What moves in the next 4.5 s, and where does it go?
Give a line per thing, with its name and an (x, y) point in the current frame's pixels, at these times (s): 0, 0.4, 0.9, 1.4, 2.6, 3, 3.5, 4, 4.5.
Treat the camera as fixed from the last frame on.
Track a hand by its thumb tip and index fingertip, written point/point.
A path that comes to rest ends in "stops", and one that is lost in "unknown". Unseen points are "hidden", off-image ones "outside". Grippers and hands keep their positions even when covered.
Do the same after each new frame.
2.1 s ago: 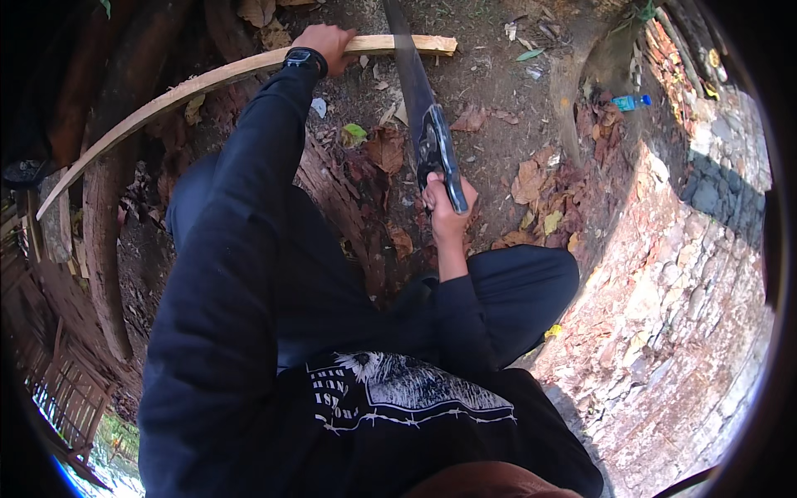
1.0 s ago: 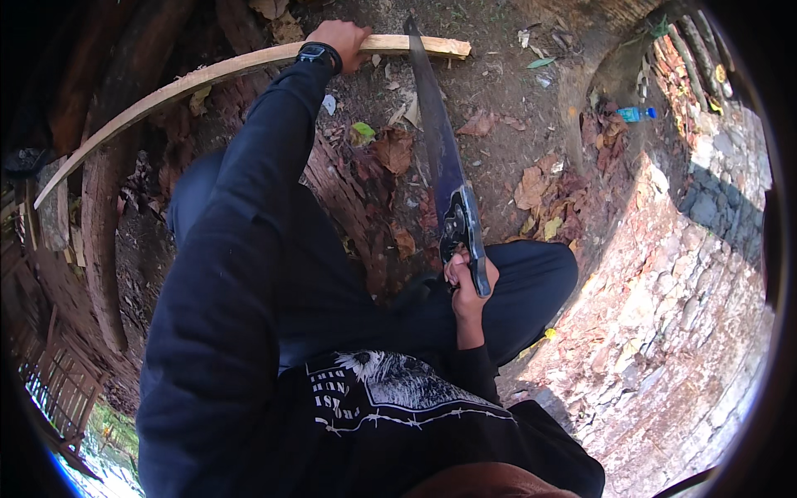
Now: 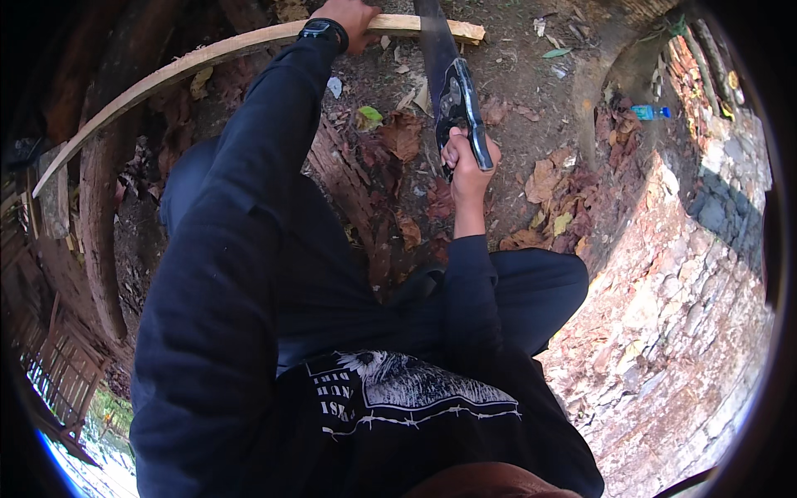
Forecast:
hand saw with dark handle: (446, 75) (460, 165) (441, 68) (450, 100) (448, 116) (465, 152) (462, 170) (463, 180) (460, 172)
long pale wooden plank: (237, 45) (238, 47) (236, 46) (233, 49) (227, 51) (235, 46) (244, 53) (240, 62) (249, 63)
left hand: (367, 33)/(375, 11) (370, 36)/(373, 17) (368, 38)/(371, 17) (370, 38)/(376, 14) (369, 37)/(372, 15) (373, 37)/(374, 14) (373, 44)/(373, 22) (392, 31)/(363, 29) (389, 37)/(362, 36)
right hand: (451, 137)/(455, 145) (471, 255)/(473, 262) (440, 128)/(445, 139) (464, 174)/(464, 183) (452, 200)/(458, 206) (479, 244)/(481, 249) (467, 265)/(469, 273) (472, 274)/(476, 278) (468, 261)/(469, 263)

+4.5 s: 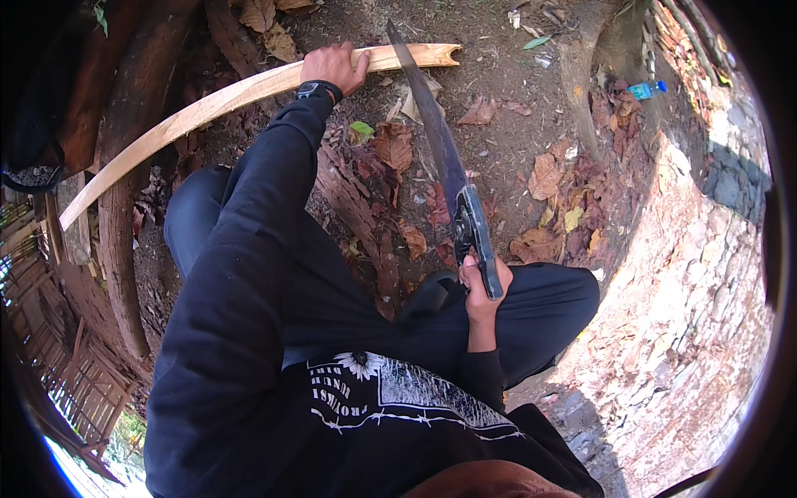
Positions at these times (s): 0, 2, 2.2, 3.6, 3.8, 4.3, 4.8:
hand saw with dark handle: (451, 172) (440, 149) (427, 106) (446, 160) (428, 99) (427, 96) (431, 119)
right hand: (468, 261)/(470, 263) (455, 238)/(457, 244) (443, 191)/(446, 199) (460, 251)/(463, 256) (442, 176)/(447, 185) (439, 171)/(442, 180) (446, 203)/(450, 211)

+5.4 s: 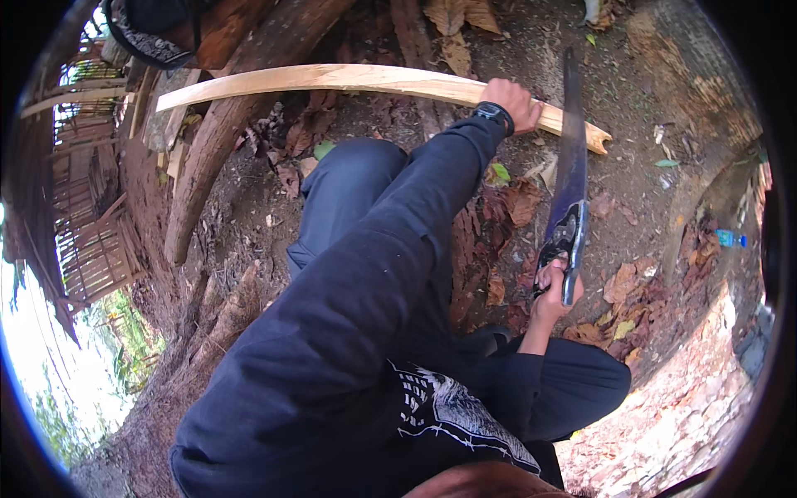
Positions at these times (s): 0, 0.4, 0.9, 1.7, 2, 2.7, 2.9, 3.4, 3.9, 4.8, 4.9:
hand saw with dark handle: (570, 187) (566, 232) (554, 248) (566, 187) (556, 245) (560, 241) (569, 165) (565, 182) (557, 236) (568, 195) (563, 201)
long pale wooden plank: (398, 80) (380, 80) (409, 84) (412, 81) (408, 83) (408, 83) (410, 79) (410, 83) (408, 82) (408, 76) (407, 76)
left hand: (540, 106)/(513, 108) (539, 107)/(513, 110) (533, 103)/(507, 100) (533, 102)/(507, 99) (533, 102)/(508, 98) (533, 104)/(509, 99) (533, 103)/(509, 97) (534, 103)/(510, 99) (534, 106)/(510, 101) (533, 94)/(509, 93) (533, 97)/(508, 94)
right hand: (554, 269)/(553, 274) (548, 315)/(548, 317) (531, 324)/(530, 330) (543, 262)/(545, 266) (531, 323)/(532, 326) (537, 316)/(537, 322) (550, 229)/(549, 239) (547, 256)/(548, 261) (536, 311)/(536, 315) (548, 269)/(548, 276) (540, 281)/(541, 287)

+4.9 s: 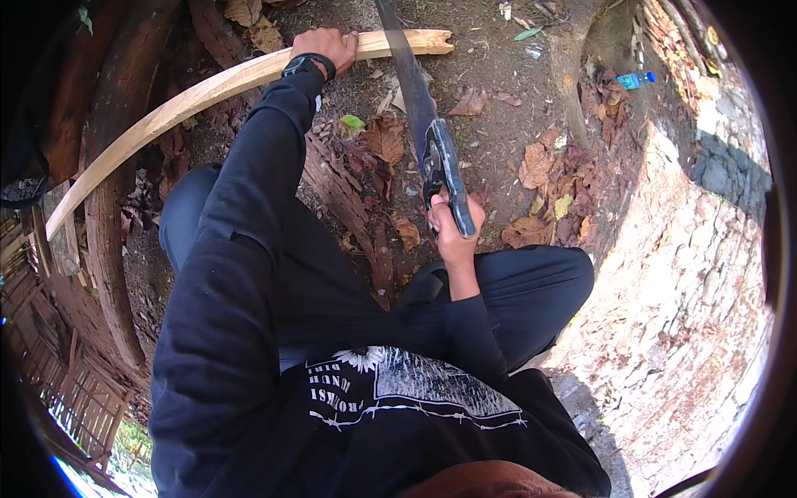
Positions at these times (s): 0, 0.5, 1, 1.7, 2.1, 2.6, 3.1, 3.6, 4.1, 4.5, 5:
hand saw with dark handle: (423, 118) (428, 101) (432, 113) (422, 94) (436, 132) (444, 167) (439, 164) (430, 156) (425, 123) (422, 109) (444, 181)
right hand: (437, 206)/(441, 211) (446, 186)/(450, 196) (456, 200)/(460, 207) (438, 179)/(443, 187) (459, 218)/(462, 222) (465, 256)/(468, 258) (454, 249)/(457, 255) (445, 239)/(449, 243) (442, 215)/(446, 221) (438, 191)/(441, 197) (461, 269)/(465, 271)

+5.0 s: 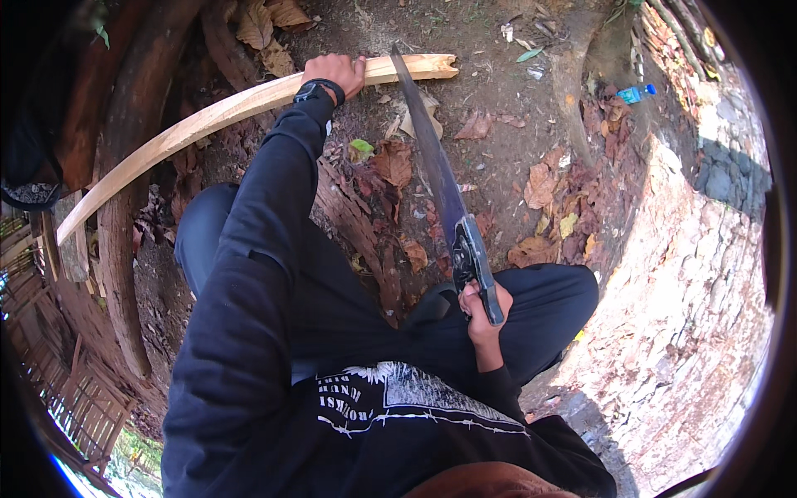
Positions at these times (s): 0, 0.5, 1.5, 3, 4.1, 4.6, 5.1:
hand saw with dark handle: (450, 202) (427, 148) (420, 101) (441, 174) (442, 174) (439, 185) (433, 182)
long pale wooden plank: (242, 105) (240, 108) (244, 105) (211, 123) (204, 127) (219, 124) (232, 110)
right hand: (466, 287)/(470, 289) (437, 230)/(441, 233) (433, 175)/(437, 185) (454, 258)/(454, 267) (447, 196)/(452, 203) (456, 265)/(460, 271) (443, 261)/(446, 266)

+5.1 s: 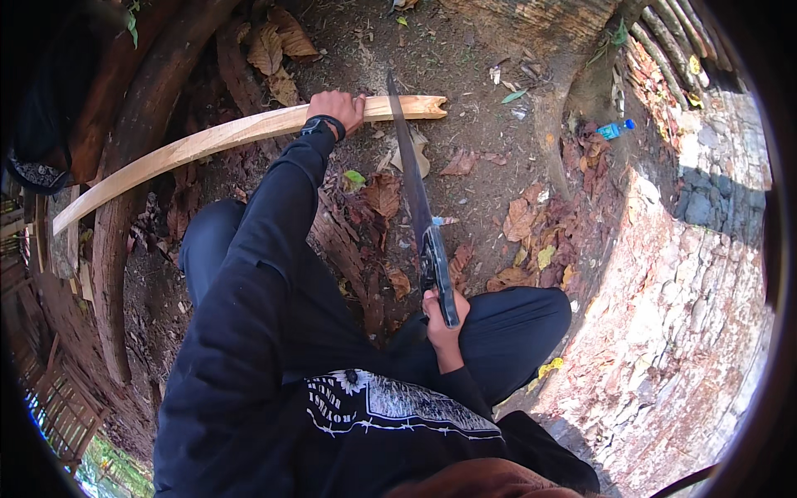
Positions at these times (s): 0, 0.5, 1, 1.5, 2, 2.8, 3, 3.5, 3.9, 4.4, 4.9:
hand saw with dark handle: (421, 214) (413, 160) (415, 165) (514, 172) (509, 173) (467, 199) (452, 196) (440, 177) (383, 160) (374, 156) (370, 156)
long pale wooden plank: (239, 131) (239, 132) (240, 130) (242, 130) (250, 137) (248, 140) (240, 141) (209, 145) (209, 145) (211, 143) (215, 148)
left hand: (364, 98)/(345, 111) (367, 98)/(347, 111) (367, 99)/(348, 112) (374, 109)/(347, 108) (374, 130)/(359, 108) (365, 135)/(360, 115) (365, 133)/(355, 112) (318, 130)/(309, 113) (317, 130)/(309, 108) (314, 127)/(307, 108) (311, 130)/(304, 115)
right hand: (427, 287)/(429, 291) (423, 232)/(426, 240) (424, 242)/(429, 248) (523, 261)/(526, 265) (518, 247)/(521, 253) (478, 276)/(481, 283) (462, 261)/(463, 269) (450, 252)/(451, 260) (396, 224)/(396, 231) (384, 217)/(385, 225) (385, 221)/(387, 228)

